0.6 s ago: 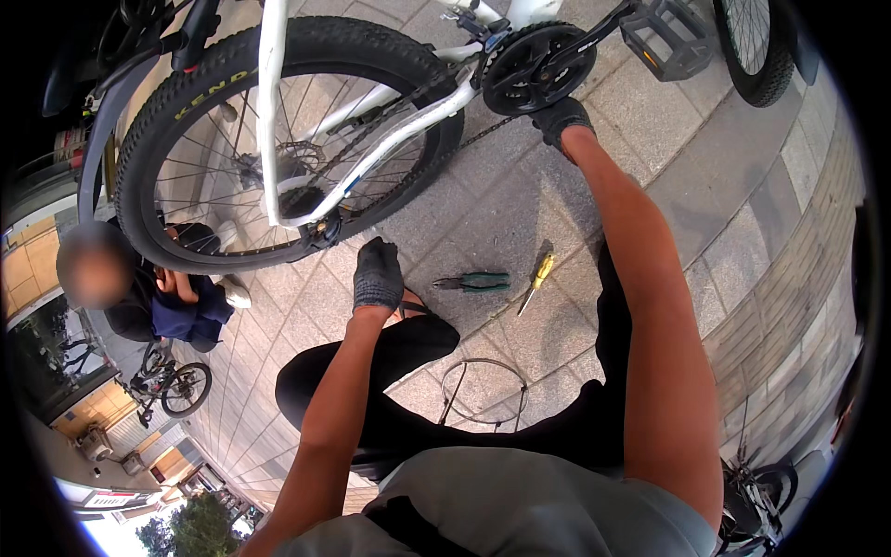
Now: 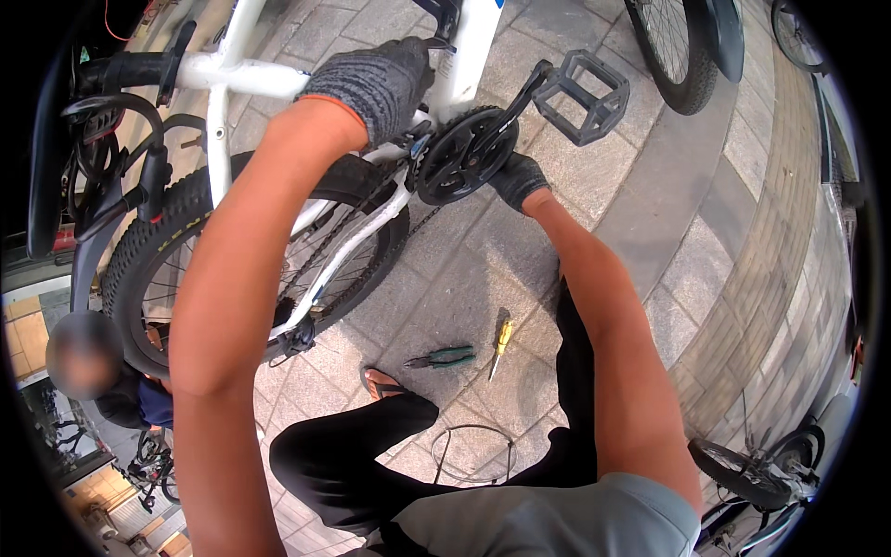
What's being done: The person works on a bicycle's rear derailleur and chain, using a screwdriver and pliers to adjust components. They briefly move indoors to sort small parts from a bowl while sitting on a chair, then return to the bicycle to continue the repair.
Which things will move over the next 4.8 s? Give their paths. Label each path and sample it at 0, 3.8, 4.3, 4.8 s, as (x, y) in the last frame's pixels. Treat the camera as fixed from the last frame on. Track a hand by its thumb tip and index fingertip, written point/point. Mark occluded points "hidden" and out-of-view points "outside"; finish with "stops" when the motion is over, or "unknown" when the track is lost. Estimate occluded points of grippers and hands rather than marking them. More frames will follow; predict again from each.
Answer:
white mountain bicycle: (397, 153) (427, 140) (447, 136) (387, 182)
right hand: (478, 172)/(481, 164) (586, 73)/(565, 71) (591, 124)/(583, 126) (639, 191)/(638, 181)

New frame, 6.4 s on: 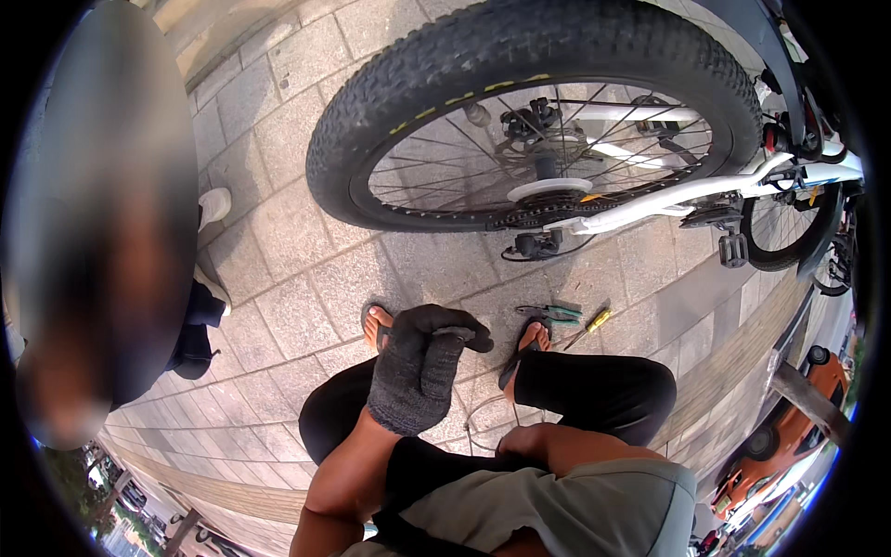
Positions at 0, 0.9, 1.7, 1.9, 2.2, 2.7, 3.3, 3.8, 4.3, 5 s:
black rear derailleur: (536, 246) (534, 243) (527, 241) (531, 238) (541, 240) (557, 242) (563, 241) (558, 242) stops
left hand: (458, 338)/(462, 329) (486, 237)/(489, 225) (487, 224)/(479, 216) (498, 230)/(494, 220) (510, 228)/(513, 217) (511, 226)/(511, 216) (520, 230)/(516, 218) (531, 233)/(531, 217) (533, 227)/(533, 215) (531, 222)/(531, 212)
right hand: (454, 413)/(459, 414) (556, 218)/(544, 207) (540, 222)/(543, 212) (546, 222)/(550, 207) (559, 225)/(565, 219) (582, 238)/(582, 216) (595, 234)/(587, 214) (579, 236)/(585, 213) (572, 235)/(574, 217) (572, 232)/(572, 213)

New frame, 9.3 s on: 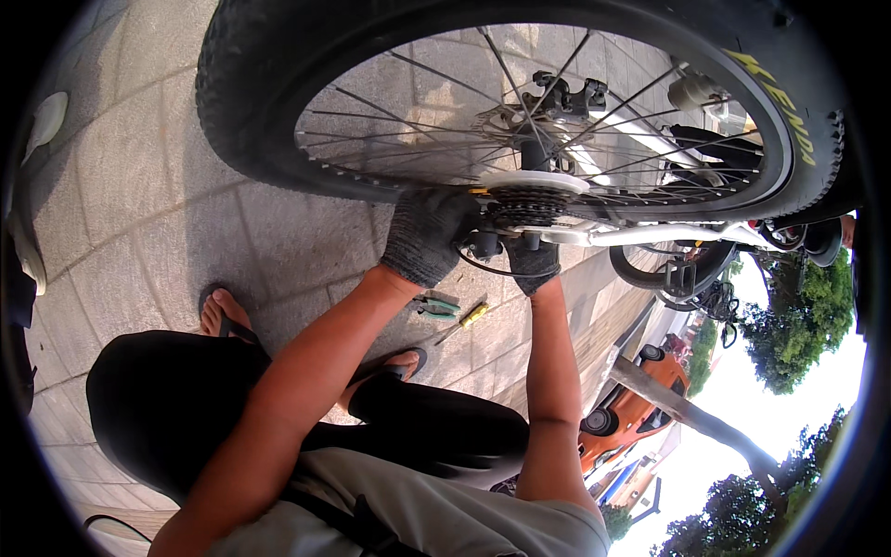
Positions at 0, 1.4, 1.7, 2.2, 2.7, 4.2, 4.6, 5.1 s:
black rear derailleur: (494, 242) (440, 202) (441, 206) (428, 201) (428, 200) (422, 188) (435, 197) (426, 197)
left hand: (466, 224)/(474, 205) (434, 184)/(434, 162) (445, 167)/(446, 159) (424, 179)/(419, 161) (419, 180)/(421, 162) (416, 185)/(428, 164) (435, 190)/(440, 167) (437, 183)/(432, 167)
right hand: (498, 237)/(503, 211) (495, 209)/(487, 189) (491, 207)/(484, 187) (485, 205)/(478, 188) (488, 206)/(470, 188) (459, 273)/(462, 264) (453, 267)/(453, 262) (478, 236)/(464, 219)

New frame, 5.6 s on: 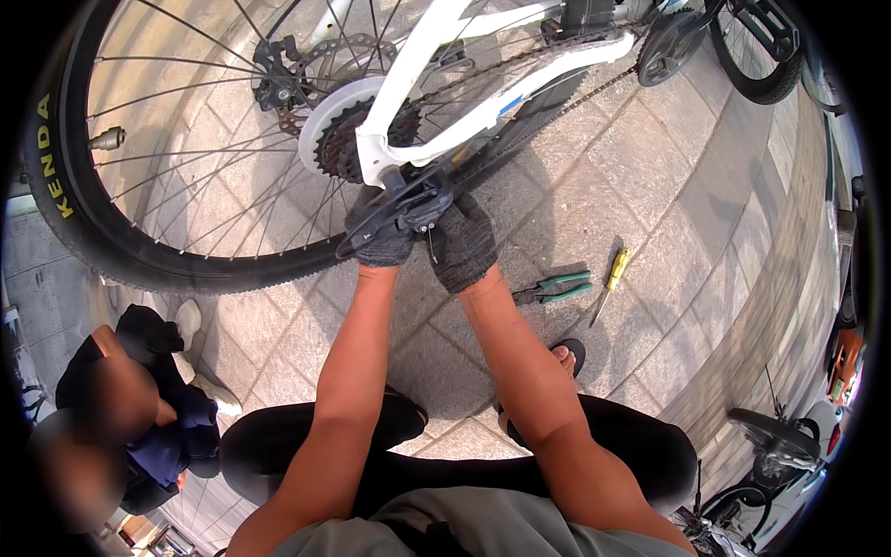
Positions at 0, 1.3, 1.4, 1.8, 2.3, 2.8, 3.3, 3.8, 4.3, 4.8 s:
black rear derailleur: (415, 205) (399, 207) (397, 208) (395, 207) (396, 207) (397, 204) stops
left hand: (410, 194)/(399, 181) (381, 187)/(382, 179) (377, 188)/(378, 181) (368, 190)/(372, 178) (377, 193)/(374, 180) (374, 186)/(378, 172) (363, 179)/(381, 172) (391, 188)/(382, 180) stops
right hand: (437, 201)/(434, 181) (423, 197)/(418, 184) (422, 199)/(417, 185) (421, 199)/(415, 174) (415, 200)/(413, 176) (416, 196)/(408, 175) (417, 194)/(410, 175) (417, 198)/(414, 176) (423, 191)/(419, 189) (428, 182)/(433, 165)

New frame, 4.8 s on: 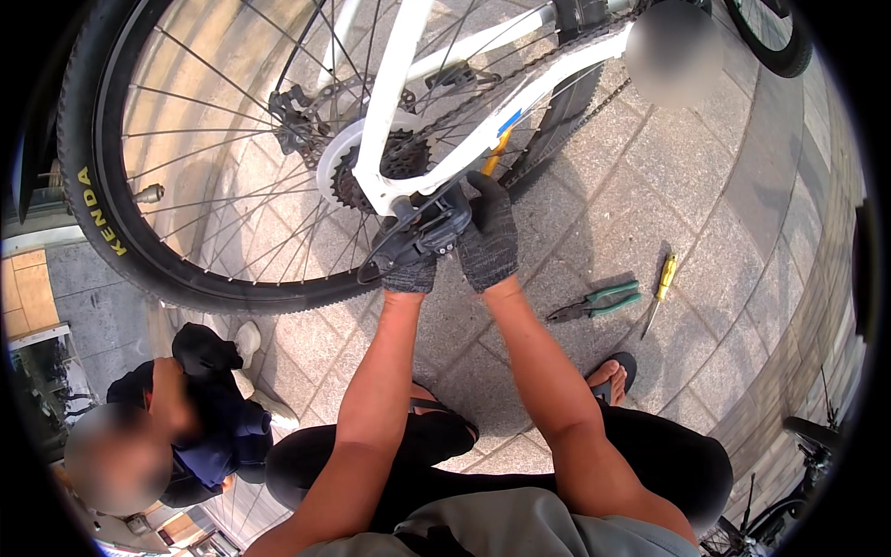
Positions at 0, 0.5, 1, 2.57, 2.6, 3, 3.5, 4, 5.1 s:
black rear derailleur: (436, 227) (436, 227) (439, 226) (439, 226) (439, 227) (424, 206) (440, 217) (447, 226) (444, 232)
left hand: (419, 211)/(420, 201) (400, 208)/(419, 204) (401, 205)/(416, 203) (403, 198)/(417, 199) (404, 197)/(417, 199) (398, 203)/(397, 191) (415, 200)/(414, 184) (445, 215)/(431, 198) (422, 213)/(424, 205)
right hand: (456, 205)/(461, 187) (454, 208)/(458, 173) (454, 205)/(458, 175) (466, 213)/(462, 177) (468, 213)/(462, 177) (631, 189)/(624, 166) (608, 247)/(610, 236) (479, 230)/(450, 192) (458, 222)/(463, 205)

